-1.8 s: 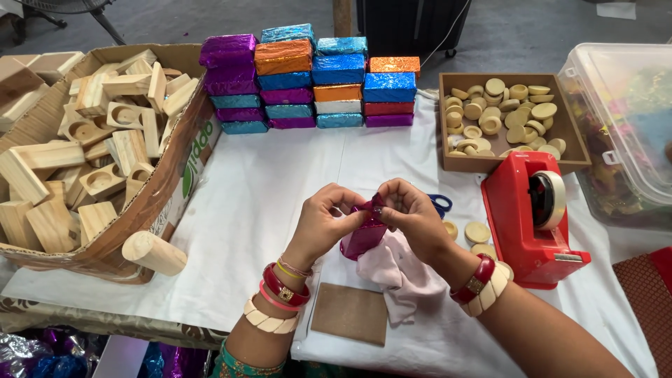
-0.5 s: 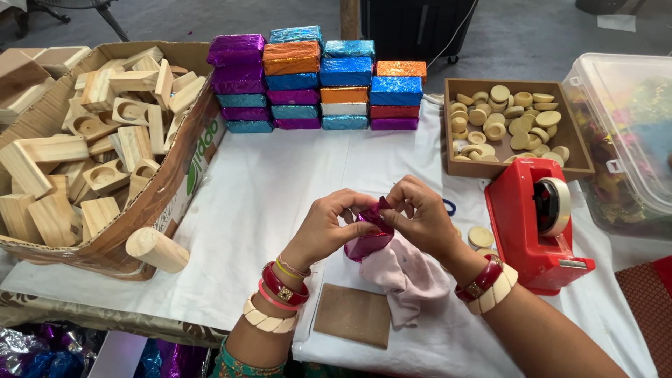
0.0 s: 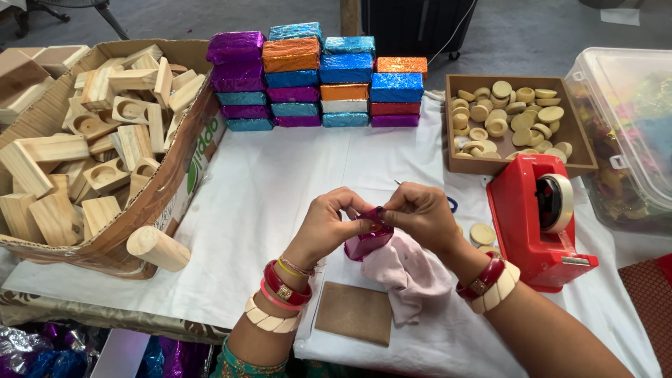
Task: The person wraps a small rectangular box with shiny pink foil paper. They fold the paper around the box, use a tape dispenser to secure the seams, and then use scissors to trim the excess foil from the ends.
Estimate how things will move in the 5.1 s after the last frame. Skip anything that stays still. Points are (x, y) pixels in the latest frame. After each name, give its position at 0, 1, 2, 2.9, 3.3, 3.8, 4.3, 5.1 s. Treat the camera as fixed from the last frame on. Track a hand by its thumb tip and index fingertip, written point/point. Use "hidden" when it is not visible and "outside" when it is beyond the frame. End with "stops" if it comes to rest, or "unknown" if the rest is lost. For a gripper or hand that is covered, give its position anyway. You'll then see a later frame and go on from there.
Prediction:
left hand: (374, 225)/(372, 214) (371, 217)/(367, 211) (363, 226)/(367, 212) (363, 229)/(365, 207) (362, 230)/(361, 202) (359, 211)/(369, 206) (358, 210)/(359, 210) (356, 215)/(363, 203)
right hand: (382, 214)/(388, 213) (375, 220)/(374, 209) (383, 218)/(379, 210) (388, 227)/(390, 220) (380, 232)/(385, 215) (384, 212)/(384, 202) (388, 217)/(385, 192) (368, 233)/(370, 212)

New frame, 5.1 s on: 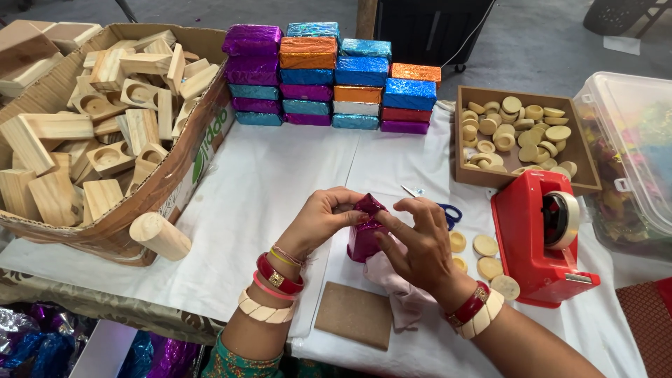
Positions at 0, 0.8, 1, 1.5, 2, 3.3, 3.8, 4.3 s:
left hand: (365, 216)/(373, 204) (372, 215)/(370, 214) (371, 219)/(373, 213) (370, 219)/(373, 214) (371, 221)/(377, 212) (377, 234)/(370, 207) (376, 234)/(363, 214) (367, 229)/(365, 216)
right hand: (378, 234)/(381, 213) (394, 212)/(387, 194) (390, 206)/(385, 208) (385, 209)/(381, 204) (381, 244)/(371, 208) (388, 217)/(382, 210) (382, 227)/(378, 218) (383, 228)/(373, 226)

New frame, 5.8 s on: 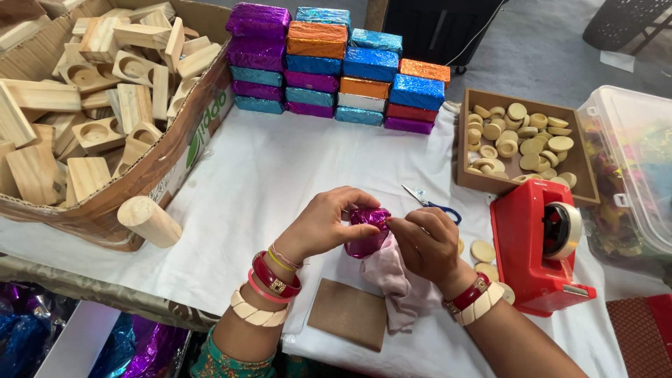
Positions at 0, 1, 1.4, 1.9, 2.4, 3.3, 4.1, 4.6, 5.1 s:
pink foil-wrapped box: (366, 231) (369, 232) (372, 231) (372, 231) (375, 232) (374, 228) (373, 199) (376, 211) (379, 196)
left hand: (374, 230)/(376, 207) (371, 230)/(385, 212) (374, 229)/(380, 217) (373, 230)/(372, 223) (379, 228)/(376, 225) (380, 230)/(381, 204) (384, 218)/(381, 186) (395, 276)/(391, 302) (391, 211)/(366, 180)
right hand: (391, 225)/(391, 219) (385, 241)/(384, 223) (389, 233)/(396, 202) (386, 236)/(387, 224) (393, 236)/(394, 231) (393, 233)/(396, 227) (419, 216)/(443, 188) (593, 247)/(589, 243) (573, 264)/(566, 267)

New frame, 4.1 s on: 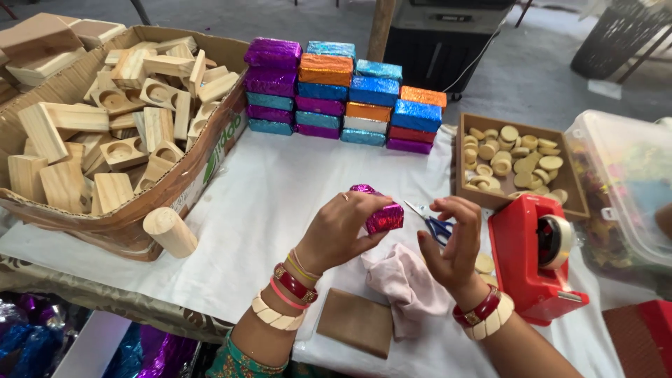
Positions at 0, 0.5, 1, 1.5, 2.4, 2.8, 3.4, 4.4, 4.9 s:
left hand: (388, 229)/(387, 199) (401, 281)/(399, 301) (393, 224)/(371, 195) (395, 224)/(380, 198) (382, 220)/(368, 193) (382, 222)/(369, 193) (383, 225)/(369, 204) (378, 225)/(376, 208) (390, 240)/(386, 208)
right hand: (420, 229)/(442, 202) (575, 261)/(572, 258) (558, 280)/(553, 283) (587, 297)/(590, 296) (521, 332)/(525, 340) (392, 233)/(391, 233) (387, 222)/(395, 228) (424, 216)/(447, 180) (397, 232)/(397, 208)

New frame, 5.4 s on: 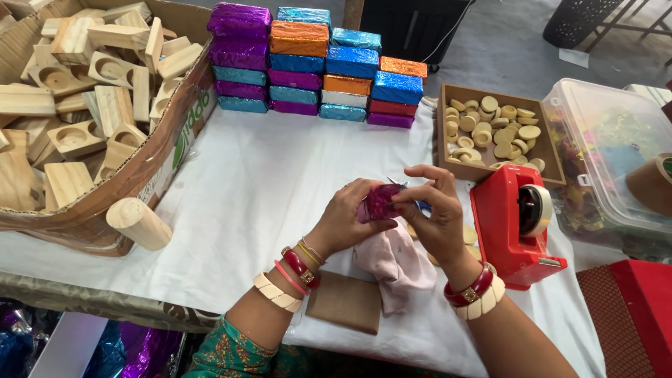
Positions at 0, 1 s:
pink foil-wrapped box: (380, 204) (350, 198)
left hand: (395, 223)/(387, 188) (360, 188)/(362, 170)
right hand: (395, 208)/(399, 193) (424, 210)/(423, 196)

